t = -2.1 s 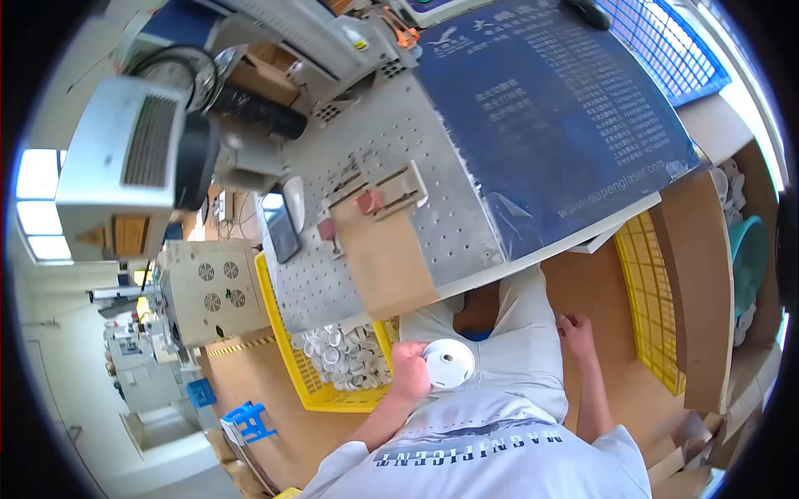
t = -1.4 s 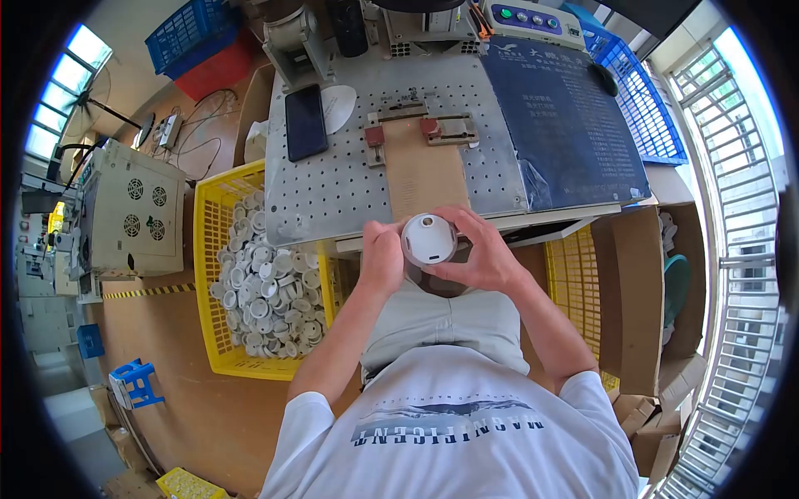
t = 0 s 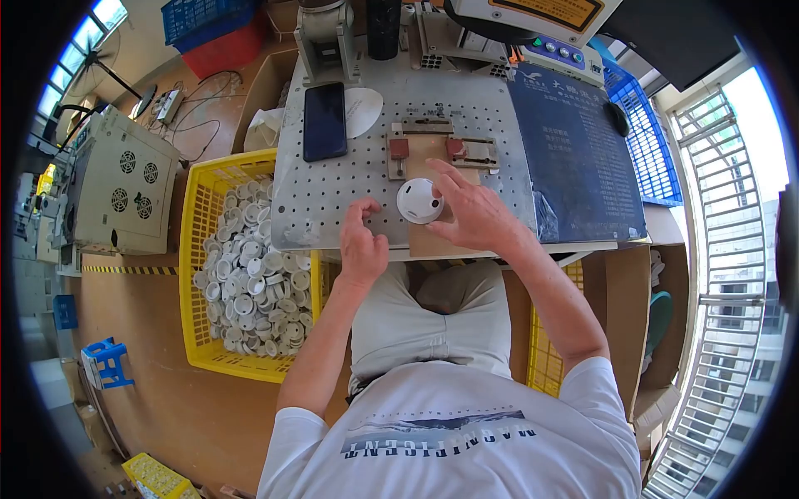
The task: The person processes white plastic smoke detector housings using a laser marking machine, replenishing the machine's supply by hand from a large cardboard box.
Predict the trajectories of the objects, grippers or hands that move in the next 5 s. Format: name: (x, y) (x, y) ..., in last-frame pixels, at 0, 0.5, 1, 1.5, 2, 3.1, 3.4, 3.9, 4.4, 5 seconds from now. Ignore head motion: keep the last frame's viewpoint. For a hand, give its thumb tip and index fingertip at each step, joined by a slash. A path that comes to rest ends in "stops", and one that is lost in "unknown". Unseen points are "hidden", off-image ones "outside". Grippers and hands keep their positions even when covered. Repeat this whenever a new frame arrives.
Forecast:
white round plastic housing: (419, 201) (427, 181) (425, 157) (426, 147) hidden (427, 154) stops
right hand: (436, 222)/(444, 191) (430, 203)/(442, 179) (425, 174)/(441, 155) (426, 166)/(448, 154) (469, 181)/(479, 183) (478, 186)/(487, 193) (479, 186)/(489, 193) (486, 183)/(495, 194) (485, 183)/(495, 193) (426, 167)/(448, 145)

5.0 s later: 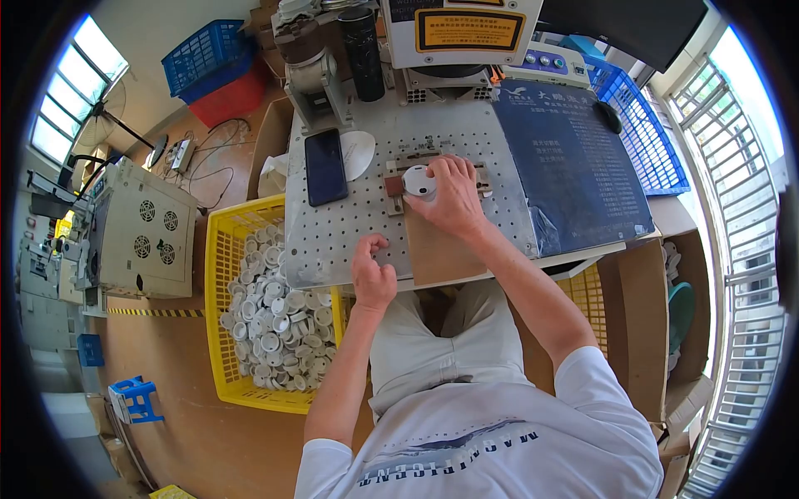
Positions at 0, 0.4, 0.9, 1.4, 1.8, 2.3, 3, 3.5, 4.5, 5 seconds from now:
white round plastic housing: (419, 182) (419, 182) (423, 203) (422, 333) (415, 367) (301, 370) hidden hidden hidden hidden
large cardboard box of housings: (662, 324) (662, 324) (662, 324) (662, 324) (662, 324) (662, 324) (662, 324) (662, 324) (674, 320) (682, 323)
left hand: (381, 265)/(383, 244) (381, 266)/(382, 244) (374, 280)/(384, 260) (391, 334)/(414, 324) (386, 367)/(419, 354) (294, 372)/(295, 368) (504, 348)/(512, 344) (676, 275)/(679, 276) (668, 236)/(662, 233) (678, 251)/(672, 251)
right hand: (417, 197)/(434, 174) (414, 199)/(431, 177) (425, 217)/(443, 196) (422, 360)/(431, 322) (418, 398)/(425, 355) (456, 376)/(460, 357) (688, 366)/(688, 368) (677, 364)/(675, 369) (678, 406)/(676, 402) (690, 410)/(685, 407)

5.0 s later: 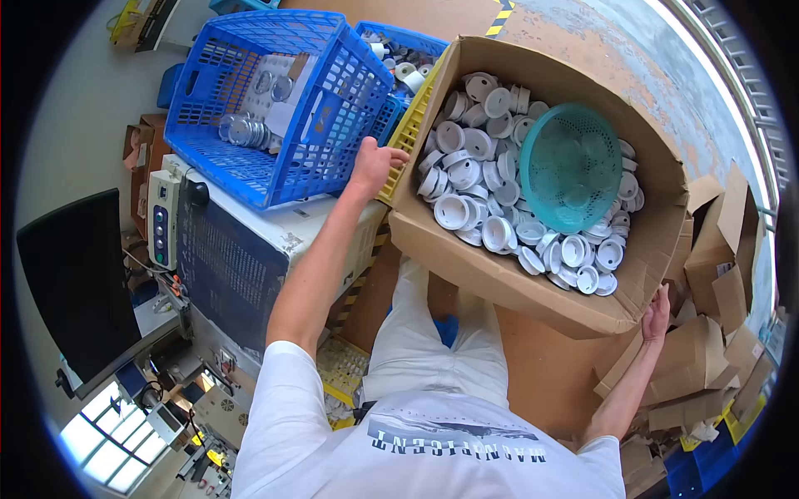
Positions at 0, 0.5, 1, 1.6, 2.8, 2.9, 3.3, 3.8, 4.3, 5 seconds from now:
large cardboard box of housings: (537, 187) (511, 190) (510, 202) (551, 203) (509, 225) (509, 225) (539, 208) (541, 222) (519, 198) (527, 194)
teal plastic colander: (571, 168) (571, 168) (571, 168) (571, 168) (246, 265) (208, 277) (193, 291) stops
left hand: (390, 154)/(388, 158) (360, 200)/(356, 200) (389, 208)/(389, 209) (392, 214)/(386, 210) (228, 324)/(226, 319) (213, 331)/(213, 326) (280, 310)/(279, 306) (360, 185)/(358, 186) (339, 184)/(337, 185) (343, 190)/(343, 193)
right hand: (657, 288)/(650, 279) (611, 328)/(606, 317) (635, 322)/(627, 317) (643, 228)/(660, 214) (536, 272)/(560, 238) (630, 254)/(670, 243) (659, 277)/(663, 277) (677, 326)/(678, 333) (676, 346)/(678, 351) (678, 320)/(682, 324)

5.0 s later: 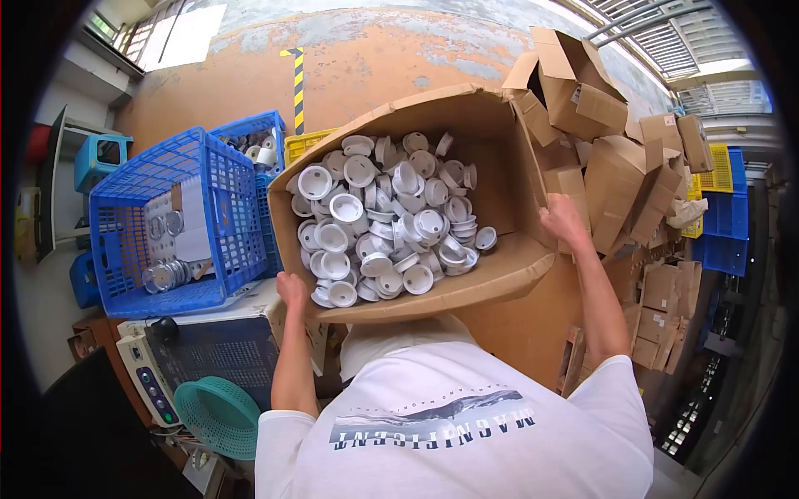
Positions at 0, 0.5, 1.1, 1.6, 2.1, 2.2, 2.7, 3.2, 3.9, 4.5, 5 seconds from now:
large cardboard box of housings: (409, 206) (428, 213) (425, 219) (423, 212) stops
teal plastic colander: (220, 418) (220, 418) (220, 418) (222, 418) (514, 206) (525, 199) (492, 174) (483, 192) (462, 189) (456, 192) (459, 198)
batch of white plastic housings: hidden hidden hidden hidden hidden hidden hidden hidden hidden (441, 202) (458, 193)
left hand: (290, 275)/(290, 277) (319, 268)/(316, 270) (338, 273)/(336, 275) (365, 365)/(362, 369) (349, 311)/(352, 304) (356, 271)/(357, 266) (356, 228)/(350, 232) (342, 220)/(340, 225) (363, 222)/(365, 224) (386, 208)/(390, 208) (435, 202)/(426, 205)
right hand: (547, 211)/(553, 211) (538, 201)/(539, 200) (519, 219)/(529, 206) (237, 414)/(248, 402) (539, 245)/(553, 214) (541, 229)/(561, 201) (498, 207)/(516, 181) (497, 211)/(516, 190) (486, 210)/(499, 185) (485, 207)/(493, 183) (492, 209)/(488, 190)

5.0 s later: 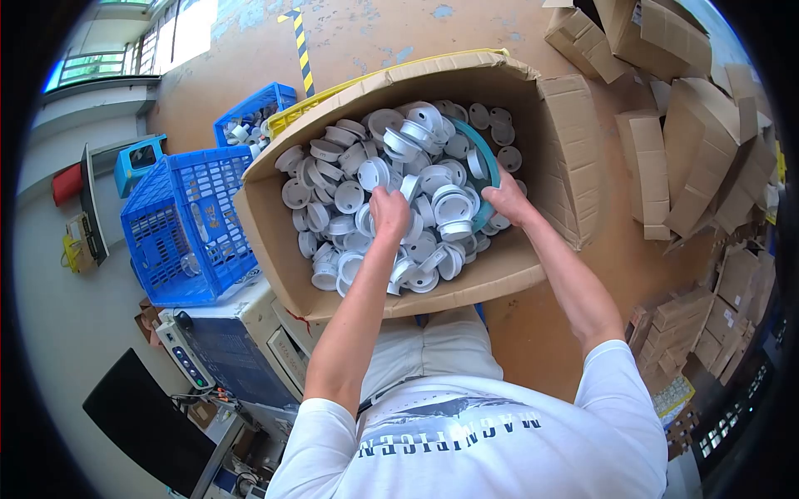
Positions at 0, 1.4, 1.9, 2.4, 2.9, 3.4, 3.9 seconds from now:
teal plastic colander: (449, 172) (305, 323) (220, 392) (222, 409) (210, 429) (206, 417) (199, 417)
batch of white plastic housings: (434, 172) (397, 228) (263, 315) (241, 349) (225, 377) stops
left hand: (394, 191)/(388, 194) (300, 355)/(304, 332) (257, 421)/(250, 408) (263, 426)/(262, 420) (250, 421)/(247, 411) (251, 416)/(245, 407) (261, 410)/(257, 402)
right hand: (488, 193)/(491, 160) (399, 343)/(377, 293) (226, 379)/(222, 365) (203, 392)/(207, 385) (188, 418)/(181, 406) (183, 407)/(176, 396) (177, 407)/(166, 394)

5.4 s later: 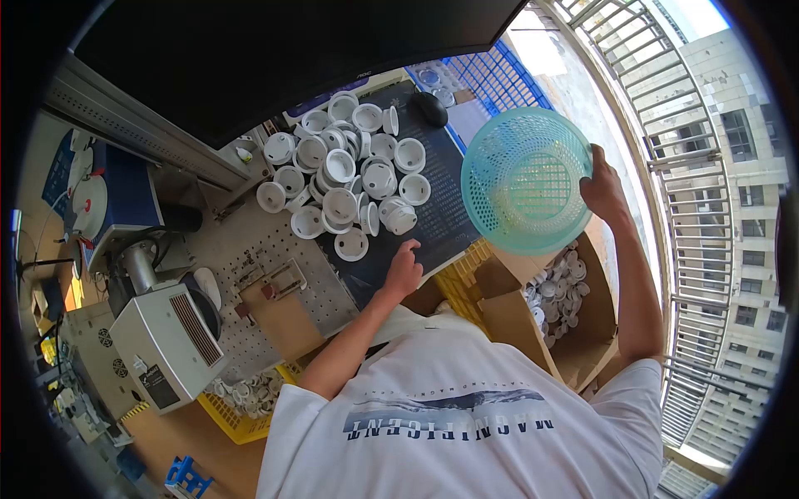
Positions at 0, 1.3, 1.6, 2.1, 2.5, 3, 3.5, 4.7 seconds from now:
teal plastic colander: (528, 180) (582, 330) (575, 329) (574, 328) (565, 334) (561, 334) (553, 335) (548, 334)
left hand: (416, 263)/(418, 254) (521, 277)/(513, 272) (518, 275)/(508, 272) (493, 267)/(487, 271) (514, 268)/(504, 276) (481, 263)/(476, 272) (503, 274)/(501, 283) (527, 303)/(526, 309)
right hand: (591, 182)/(594, 148) (572, 354)/(589, 351) (570, 349)/(585, 349) (566, 352)/(584, 347) (562, 358)/(577, 352) (560, 359)/(573, 353) (551, 359)/(561, 356) (550, 360)/(547, 353)

